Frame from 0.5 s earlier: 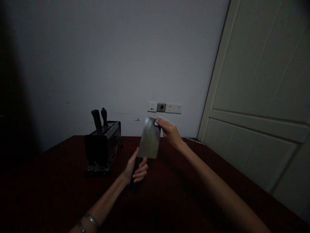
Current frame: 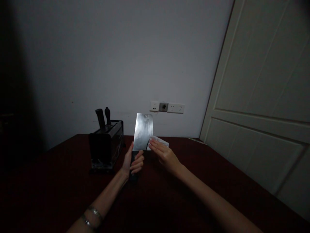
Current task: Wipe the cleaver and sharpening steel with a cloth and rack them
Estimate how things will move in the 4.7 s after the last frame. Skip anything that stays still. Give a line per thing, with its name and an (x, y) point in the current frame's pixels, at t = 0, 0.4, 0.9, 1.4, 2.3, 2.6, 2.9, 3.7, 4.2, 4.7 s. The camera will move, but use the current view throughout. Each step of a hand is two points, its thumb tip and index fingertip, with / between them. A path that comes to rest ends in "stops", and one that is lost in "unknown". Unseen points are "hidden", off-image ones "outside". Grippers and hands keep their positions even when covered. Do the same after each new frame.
steel cleaver with black handle: (142, 136) (145, 137) (146, 134) (146, 137) (149, 139) stops
white cloth: (158, 142) (160, 147) (154, 143) (166, 136) (166, 162) (166, 163) (165, 165) (162, 165) stops
left hand: (134, 144)/(135, 159) (136, 144)/(136, 160) (137, 143)/(137, 160) (139, 144)/(138, 160) (142, 145)/(143, 161) (142, 145)/(145, 161) (143, 145)/(145, 160) (146, 146)/(147, 160) (148, 148)/(150, 162) (148, 148)/(153, 159)
right hand: (159, 152)/(147, 146) (158, 158)/(149, 151) (150, 156)/(142, 153) (165, 147)/(154, 142) (161, 165)/(158, 166) (160, 166)/(158, 166) (158, 165)/(159, 164) (161, 157)/(157, 158) (161, 158)/(157, 160) (166, 153)/(157, 159)

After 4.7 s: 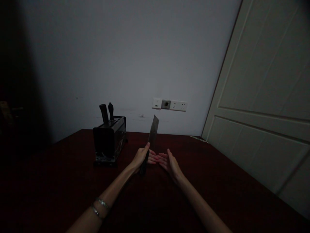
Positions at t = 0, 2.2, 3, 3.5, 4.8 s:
steel cleaver with black handle: (153, 137) (158, 134) (162, 138) (158, 140) (153, 147)
white cloth: (164, 160) (164, 160) (161, 158) hidden (152, 124)
left hand: (150, 143)/(155, 154) (150, 151)/(157, 155) (166, 176)/(169, 177) unknown
right hand: (167, 149)/(159, 155) (166, 144)/(162, 157) (170, 147)/(170, 161) (166, 150)/(168, 164) (162, 153)/(164, 171)

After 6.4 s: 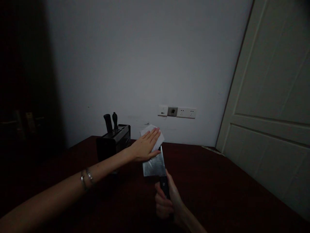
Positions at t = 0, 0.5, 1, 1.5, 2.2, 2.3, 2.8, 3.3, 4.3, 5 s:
steel cleaver with black handle: (154, 162) (155, 158) (158, 155) (155, 155) (157, 156) (157, 155) (157, 154) (158, 154) (155, 158) (161, 155)
white cloth: (153, 137) (146, 135) (146, 133) (159, 153) (158, 145) (162, 152) (161, 150) (160, 151) (156, 141) (157, 152)
left hand: (160, 153)/(161, 134) (156, 148)/(154, 131) (153, 146)/(152, 129) (163, 166)/(167, 147) (166, 160)/(166, 142) (169, 166)/(170, 146) (170, 164)/(170, 144) (168, 165)/(168, 145) (165, 153)/(165, 136) (162, 165)/(166, 146)
right hand: (165, 172)/(166, 197) (167, 171)/(167, 197) (169, 169)/(169, 194) (167, 169)/(169, 195) (167, 168)/(170, 193) (167, 168)/(169, 193) (168, 168)/(169, 193) (169, 168)/(169, 193) (166, 172)/(166, 196) (170, 167)/(174, 191)

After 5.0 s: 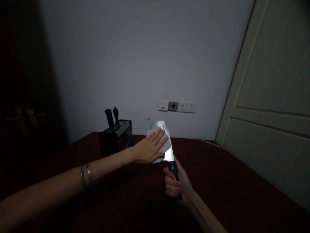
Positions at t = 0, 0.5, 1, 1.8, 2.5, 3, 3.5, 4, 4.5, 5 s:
white cloth: (159, 143) (163, 146) (167, 141) (163, 132) (163, 128) (162, 132) (165, 134) (164, 134) (161, 134) (156, 135)
left hand: (164, 155)/(168, 138) (166, 158)/(173, 142) (172, 153)/(177, 138) (173, 142)/(169, 126) (174, 135)/(170, 120) (173, 140)/(170, 124) (175, 143)/(174, 128) (174, 144)/(173, 129) (169, 144)/(168, 130) (163, 145)/(164, 130)
right hand: (172, 158)/(176, 178) (172, 157)/(176, 178) (172, 158)/(175, 179) (174, 156)/(174, 178) (171, 160)/(171, 182) (170, 160)/(168, 183) (172, 159)/(170, 182) (172, 161)/(171, 181) (174, 159)/(174, 180) (173, 158)/(175, 180)

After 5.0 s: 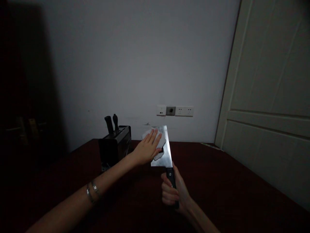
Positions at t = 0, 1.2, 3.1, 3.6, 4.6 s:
steel cleaver with black handle: (162, 151) (160, 152) hidden (161, 159) (160, 161)
white cloth: (154, 141) (161, 138) (154, 131) (162, 139) (159, 135)
left hand: (161, 151)/(162, 136) (169, 149)/(169, 135) (154, 139)/(159, 126) (171, 153)/(168, 132) (164, 147)/(166, 129)

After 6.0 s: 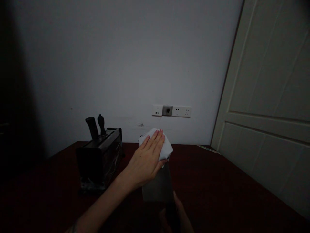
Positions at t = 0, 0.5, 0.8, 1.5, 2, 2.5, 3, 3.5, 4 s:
steel cleaver with black handle: (156, 175) (161, 171) (162, 171) (159, 170) (158, 173) (157, 164) (158, 170) (166, 166) (166, 162)
white cloth: (157, 144) (164, 140) (167, 143) (158, 134) (158, 144) (166, 184) (145, 142) (153, 173) (146, 177)
left hand: (163, 158)/(165, 136) (171, 155)/(171, 134) (174, 160)/(175, 137) (168, 150)/(167, 132) (168, 163)/(169, 143) (171, 214)/(182, 184) (147, 152)/(156, 135) (153, 189)/(165, 166) (146, 174)/(159, 161)
right hand: (170, 191)/(167, 225) (174, 190)/(174, 225) (175, 190)/(177, 227) (177, 192)/(177, 228) (175, 190)/(178, 230) (177, 194)/(179, 226) (175, 190)/(181, 231) (179, 183)/(187, 221) (180, 182)/(188, 221)

